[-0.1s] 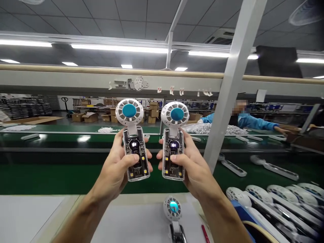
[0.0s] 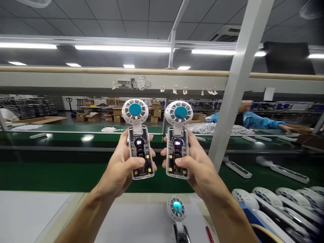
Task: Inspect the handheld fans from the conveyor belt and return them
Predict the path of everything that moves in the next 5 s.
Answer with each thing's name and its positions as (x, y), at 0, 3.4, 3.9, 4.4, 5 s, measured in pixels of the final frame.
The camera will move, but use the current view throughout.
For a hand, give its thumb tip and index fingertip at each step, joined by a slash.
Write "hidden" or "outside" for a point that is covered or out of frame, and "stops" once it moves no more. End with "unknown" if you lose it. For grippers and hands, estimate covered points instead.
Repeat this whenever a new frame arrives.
white handheld fan with clear handle: (139, 139) (18, 174) stops
white handheld fan with clear handle: (178, 139) (37, 179) stops
white handheld fan with clear handle: hidden (149, 165) (141, 135) (138, 138) (138, 139)
white handheld fan with clear handle: hidden (170, 151) (175, 131) (176, 138) (174, 138)
left hand: (149, 156)/(142, 133) (159, 161)/(156, 161) (145, 143)/(142, 131) (148, 154)/(136, 125) (150, 154)/(140, 126)
right hand: (174, 156)/(177, 127) (166, 146)/(166, 148) (170, 143)/(176, 122) (172, 152)/(178, 123) (171, 154)/(174, 124)

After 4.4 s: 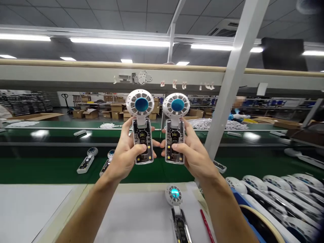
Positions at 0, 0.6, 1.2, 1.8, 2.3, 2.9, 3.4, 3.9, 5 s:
white handheld fan with clear handle: (142, 127) (143, 128) (142, 129) (144, 130) (108, 141) (113, 140) (130, 161) (88, 166) (88, 166)
white handheld fan with clear handle: (175, 128) (174, 129) (171, 130) (171, 130) (208, 147) (176, 140) (178, 160) (170, 162) (170, 162)
white handheld fan with clear handle: (218, 165) (218, 165) (218, 165) (218, 165) (218, 165) (218, 165) (218, 165) hidden (163, 143)
left hand: (150, 144)/(138, 118) (151, 144)/(141, 119) (149, 143)/(142, 121) (151, 145)/(144, 123) (123, 129)/(117, 132) (141, 141)/(137, 137) (132, 156)/(129, 152) unknown
right hand: (171, 142)/(177, 116) (170, 144)/(173, 117) (168, 143)/(171, 118) (168, 141)/(171, 117) (189, 135)/(190, 134) (168, 141)/(173, 136) (174, 154)/(178, 151) (171, 146)/(172, 146) (164, 142)/(158, 124)

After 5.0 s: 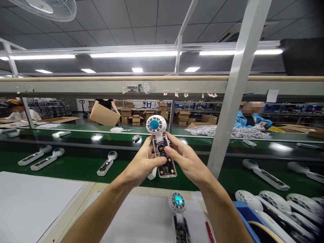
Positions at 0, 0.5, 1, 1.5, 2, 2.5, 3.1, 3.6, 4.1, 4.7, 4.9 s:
white handheld fan with clear handle: (161, 146) (156, 146) (162, 151) (160, 152) (159, 153) (160, 153) (157, 153) (101, 148) (109, 142) (134, 158) (136, 163)
white handheld fan with clear handle: (266, 174) (266, 174) (266, 174) (266, 174) (266, 174) (266, 174) (266, 174) (209, 165) (191, 162) (179, 161) (179, 153)
left hand: (170, 154)/(163, 133) (164, 160)/(158, 136) (167, 165)/(163, 140) (164, 169)/(163, 140) (164, 165)/(163, 140) (166, 166)/(163, 141) (167, 165)/(165, 145) (124, 138)/(121, 142) (133, 137)/(129, 139) (145, 152)/(145, 155) (143, 158)/(140, 158)
right hand: (164, 146)/(161, 128) (164, 141)/(157, 132) (162, 143)/(171, 120) (161, 143)/(168, 122) (161, 142)/(169, 122) (162, 142)/(169, 123) (158, 148)/(164, 126) (175, 139)/(173, 133) (181, 161)/(185, 157) (174, 160)/(175, 162) unknown

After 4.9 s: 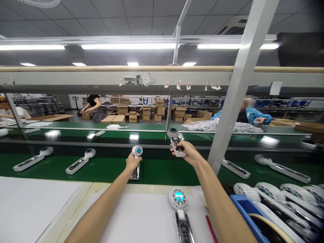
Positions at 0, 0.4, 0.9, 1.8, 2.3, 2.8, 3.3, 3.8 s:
white handheld fan with clear handle: (136, 162) (131, 163) (80, 161) stops
white handheld fan with clear handle: (179, 150) (182, 128) (176, 128) (175, 131) (175, 131) (187, 138) (196, 144) (167, 138)
left hand: (141, 156)/(138, 155) (133, 158)/(128, 153) (136, 156)/(135, 151) (136, 152)/(138, 149) (136, 153)/(138, 150) (136, 152)/(138, 149) (137, 153)/(138, 151) (139, 154)/(138, 153)

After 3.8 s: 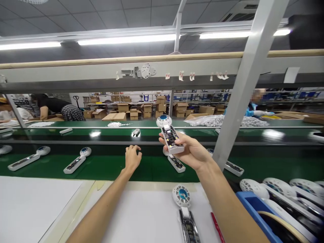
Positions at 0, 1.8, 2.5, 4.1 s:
white handheld fan with clear handle: (170, 134) (132, 179) (132, 143) (126, 218)
white handheld fan with clear handle: (174, 160) hidden hidden (116, 154)
white handheld fan with clear handle: (229, 165) (229, 165) (229, 165) (179, 133)
left hand: (140, 151)/(140, 150) (167, 160)/(164, 157) (144, 134)/(144, 135) (122, 150)/(121, 150)
right hand: (172, 141)/(167, 130) (167, 135)/(162, 150) (146, 165)/(135, 148) (179, 134)/(174, 136)

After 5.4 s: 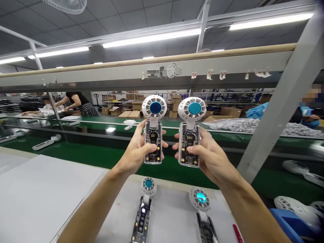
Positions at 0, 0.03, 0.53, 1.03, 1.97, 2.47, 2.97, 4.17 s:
white handheld fan with clear handle: (154, 130) (154, 130) (154, 130) (152, 130) (140, 139) (134, 137) (131, 136) (122, 153)
white handheld fan with clear handle: (191, 132) (191, 132) (190, 132) (190, 133) hidden (190, 149) (185, 151) (146, 156)
white handheld fan with clear handle: hidden hidden (305, 177) (305, 177) (305, 177) (305, 177) (305, 177) (207, 163)
left hand: (160, 144)/(154, 121) (160, 144)/(154, 121) (161, 148)/(154, 122) (159, 144)/(153, 123) (154, 140)/(143, 134) unknown
right hand: (184, 145)/(184, 129) (184, 145)/(184, 129) (184, 148)/(184, 127) (184, 147)/(183, 127) (194, 138)/(196, 134) unknown

